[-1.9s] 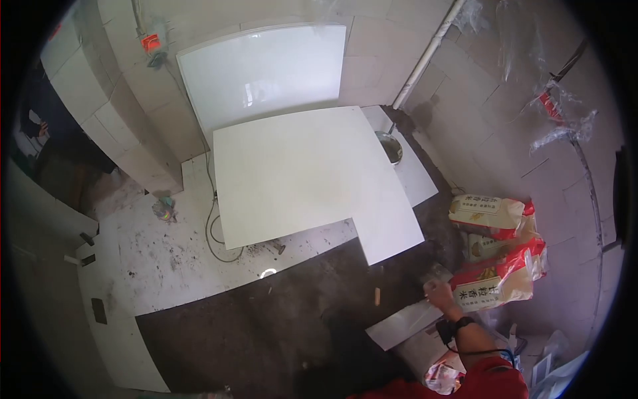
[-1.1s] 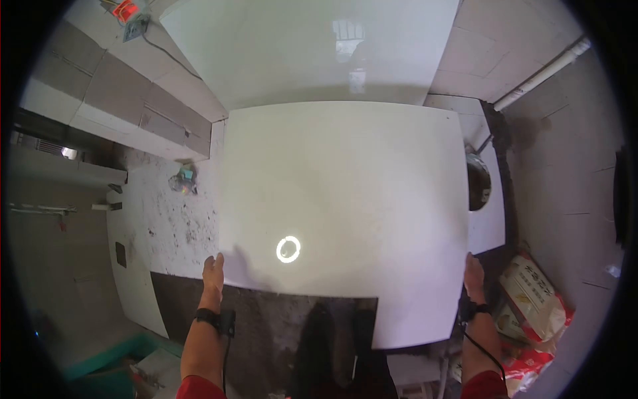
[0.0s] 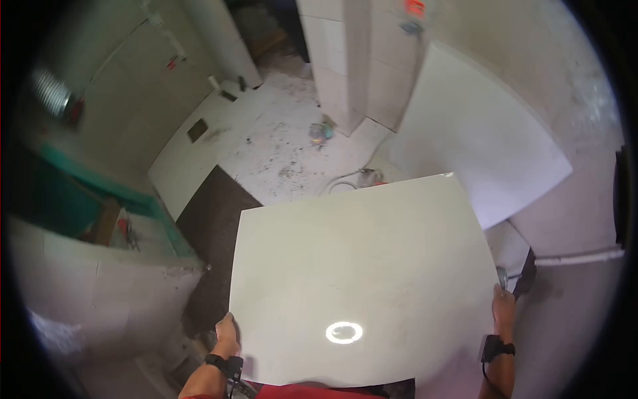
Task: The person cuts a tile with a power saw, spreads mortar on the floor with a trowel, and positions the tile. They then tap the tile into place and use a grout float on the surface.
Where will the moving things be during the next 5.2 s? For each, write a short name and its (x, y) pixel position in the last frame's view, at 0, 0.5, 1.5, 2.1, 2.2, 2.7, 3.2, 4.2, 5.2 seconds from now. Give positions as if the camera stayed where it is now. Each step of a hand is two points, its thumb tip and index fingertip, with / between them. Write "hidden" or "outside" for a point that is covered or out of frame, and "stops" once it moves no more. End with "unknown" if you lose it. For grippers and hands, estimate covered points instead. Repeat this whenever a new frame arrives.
large white L-shaped tile: (364, 284) (295, 302) (271, 255) (266, 205) (259, 198) (246, 170) (244, 167) (258, 177) (224, 163)
left hand: (230, 313)/(234, 317) (207, 365)/(206, 362) (168, 243)/(169, 249) (186, 168)/(186, 174) (189, 159)/(188, 166) (190, 143)/(189, 148) (189, 145)/(189, 149) (187, 146)/(189, 147) (185, 149)/(199, 155)
right hand: (497, 287)/(498, 298) (343, 234)/(368, 236) (369, 235)/(382, 245) (357, 205)/(363, 213) (348, 194)/(356, 202) (320, 157)/(327, 162) (310, 152)/(317, 155) (291, 140)/(297, 142) (259, 159)/(266, 164)

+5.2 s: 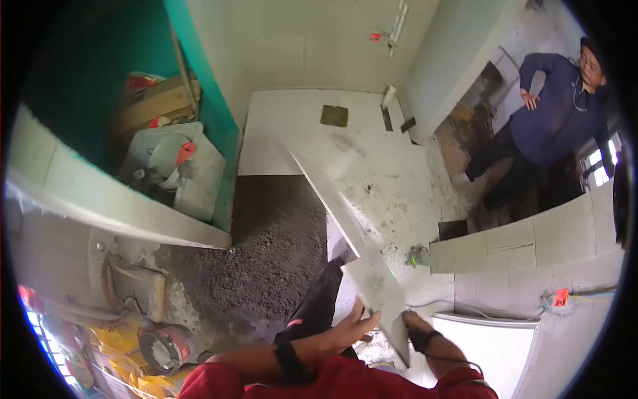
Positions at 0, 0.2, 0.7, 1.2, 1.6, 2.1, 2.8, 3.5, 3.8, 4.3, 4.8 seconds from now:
large white L-shaped tile: (351, 234) (333, 257) (280, 259) (273, 261) (278, 259) (276, 257) (278, 247) (271, 250) stops
left hand: (380, 315)/(373, 299) (321, 327)/(319, 315) (223, 330)/(231, 338) (196, 305)/(207, 310) (193, 306)/(202, 310) (191, 299)/(197, 304) (196, 286)/(202, 288) (193, 278)/(197, 282) stops
right hand: (396, 319)/(394, 323) (364, 325)/(358, 329) (300, 331)/(293, 332) (271, 321)/(263, 322) (267, 320)/(257, 321) (351, 275)/(357, 279) (336, 257)/(337, 264) (333, 255)/(332, 260) (330, 251)/(329, 256) stops

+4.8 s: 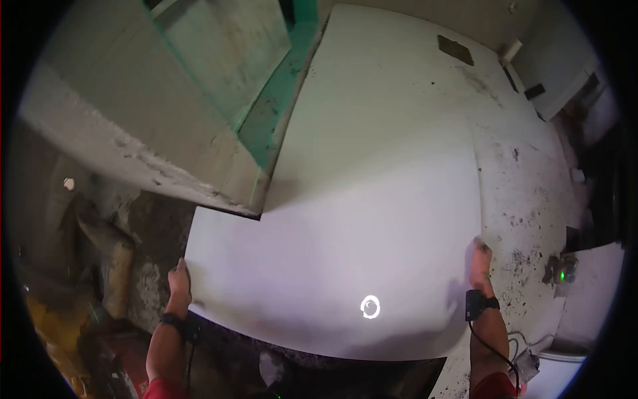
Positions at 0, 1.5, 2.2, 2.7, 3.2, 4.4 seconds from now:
large white L-shaped tile: (364, 224) (376, 224) (412, 205) (419, 187) (416, 144) (416, 144)
left hand: (181, 259)/(189, 266) (187, 255)/(202, 263) (339, 238)/(337, 228) (437, 179)/(440, 157) (449, 151)/(446, 131) (469, 106)/(467, 88)
right hand: (478, 238)/(471, 249) (468, 250)/(472, 261) (471, 239)/(484, 232) (472, 211)/(486, 201) (465, 213)/(480, 200) (495, 155)/(504, 152)

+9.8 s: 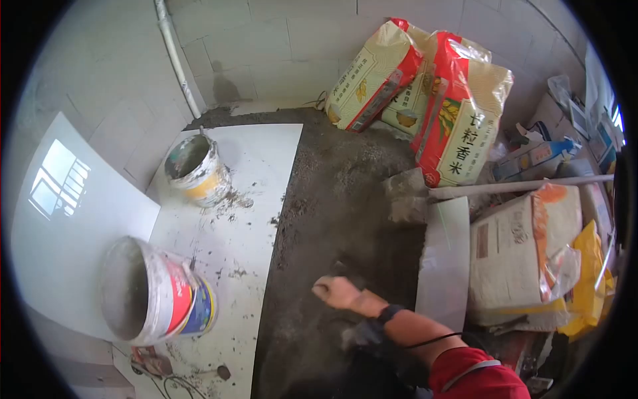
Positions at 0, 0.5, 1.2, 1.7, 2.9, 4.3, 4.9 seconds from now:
grey rectangular grout float with handle: hidden hidden (200, 140) (200, 140) (200, 140) (271, 214) outside
left hand: (245, 396)/(246, 392) (232, 348)/(228, 347) (238, 241)/(226, 218) (235, 237)/(225, 218) (233, 234)/(225, 216) (251, 301)/(247, 294) outside
right hand: (318, 289)/(320, 286) (271, 244)/(274, 244) (245, 171)/(243, 165) (223, 166)/(219, 163) (220, 150)/(220, 152) (316, 227)/(313, 223) (249, 393)/(241, 385)

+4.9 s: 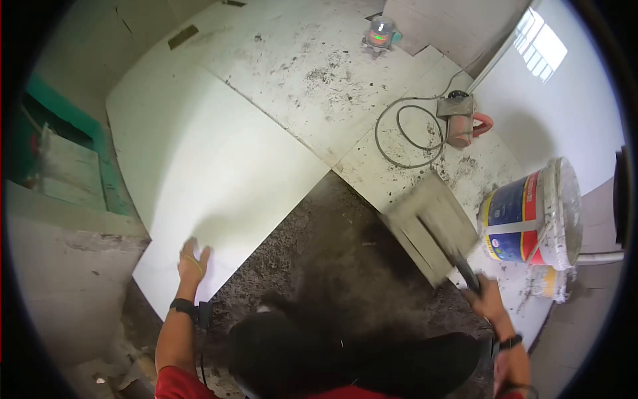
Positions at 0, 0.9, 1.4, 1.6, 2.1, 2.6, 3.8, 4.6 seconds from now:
grey rectangular grout float with handle: (433, 229) (214, 182) (183, 210) (171, 219) (172, 228) (172, 215) (180, 176) (241, 140)
left hand: (207, 250)/(191, 236) (186, 229)/(178, 221) (196, 283)/(167, 277) (195, 282)/(166, 277) unknown
right hand: (461, 294)/(469, 287) (230, 209)/(246, 219) (207, 225)/(224, 230) (199, 232)/(217, 236) (194, 237)/(211, 240) (199, 229)/(215, 230) (210, 212)/(225, 224) (258, 180)/(266, 194)

